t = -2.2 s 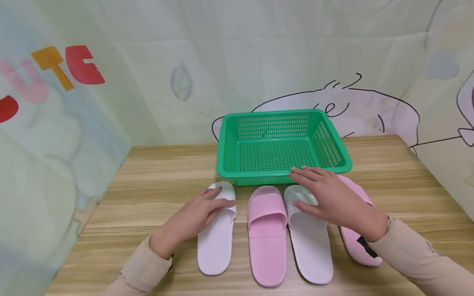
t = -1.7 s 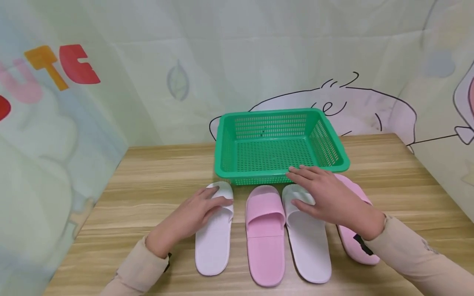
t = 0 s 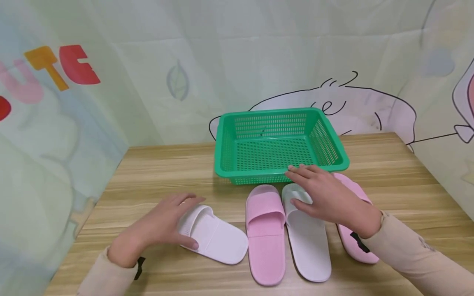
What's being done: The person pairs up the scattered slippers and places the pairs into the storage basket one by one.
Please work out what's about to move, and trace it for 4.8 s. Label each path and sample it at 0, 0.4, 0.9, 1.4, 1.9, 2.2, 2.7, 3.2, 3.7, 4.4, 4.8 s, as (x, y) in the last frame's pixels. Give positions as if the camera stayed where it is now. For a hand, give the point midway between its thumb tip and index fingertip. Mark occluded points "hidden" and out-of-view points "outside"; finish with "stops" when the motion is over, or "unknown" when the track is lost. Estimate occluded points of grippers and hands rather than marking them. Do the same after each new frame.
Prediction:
white slipper: (209, 234) (209, 234) (209, 234) (209, 235) (209, 235) (209, 235) (209, 236) (210, 235) (210, 230) (221, 210) (222, 203)
left hand: (195, 219) (192, 226) (192, 227) (192, 227) (192, 228) (192, 228) (192, 228) (192, 226) (193, 223) (203, 208) (206, 200)
right hand: (279, 186) (280, 186) (281, 188) (284, 202) (291, 205) (295, 210) (304, 210) (302, 209) (300, 209) (301, 211) (302, 208)

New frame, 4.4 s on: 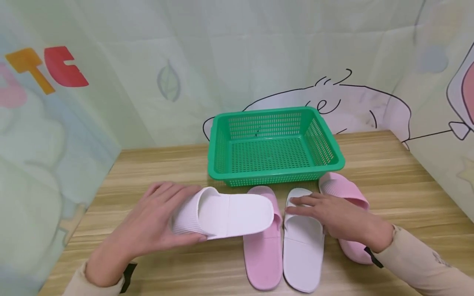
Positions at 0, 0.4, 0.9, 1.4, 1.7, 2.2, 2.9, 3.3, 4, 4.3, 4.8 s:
white slipper: (215, 215) (215, 207) (216, 201) (220, 202) (223, 205) (229, 208) (240, 209) (248, 209) (255, 209) (258, 210) (263, 212)
white slipper: (304, 238) (305, 239) (307, 235) (311, 219) (315, 204) (305, 196) (297, 199) (294, 202) (293, 203) (293, 204) (294, 208)
left hand: (196, 213) (199, 204) (199, 197) (204, 198) (209, 201) (223, 203) (237, 206) (244, 207) (251, 207) (255, 207) (261, 210)
right hand: (297, 213) (298, 209) (300, 215) (312, 207) (317, 198) (307, 190) (296, 195) (291, 197) (283, 199) (275, 202) (275, 212)

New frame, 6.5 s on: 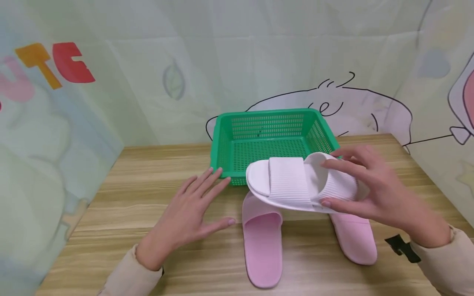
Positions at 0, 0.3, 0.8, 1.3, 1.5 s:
white slipper: (293, 184) (291, 186) (287, 177) (276, 153) (273, 145)
white slipper: (323, 181) (320, 183) (316, 172) (305, 147) (301, 140)
right hand: (314, 184) (311, 186) (307, 176) (296, 150) (291, 143)

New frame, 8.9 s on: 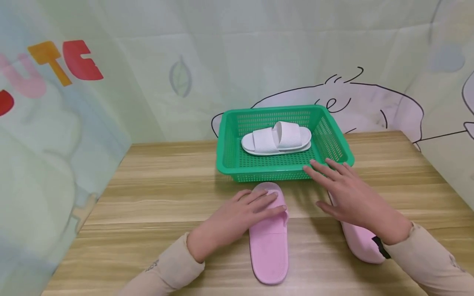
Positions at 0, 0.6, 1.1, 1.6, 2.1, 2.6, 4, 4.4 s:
pink slipper: (268, 233) (270, 232) (269, 233) (273, 232) (269, 230) (260, 224) stops
left hand: (258, 212) (258, 212) (258, 212) (255, 211) (249, 221) (244, 219) stops
right hand: (301, 185) (301, 185) (301, 187) (301, 187) (301, 186) (300, 186) (322, 198) (326, 194)

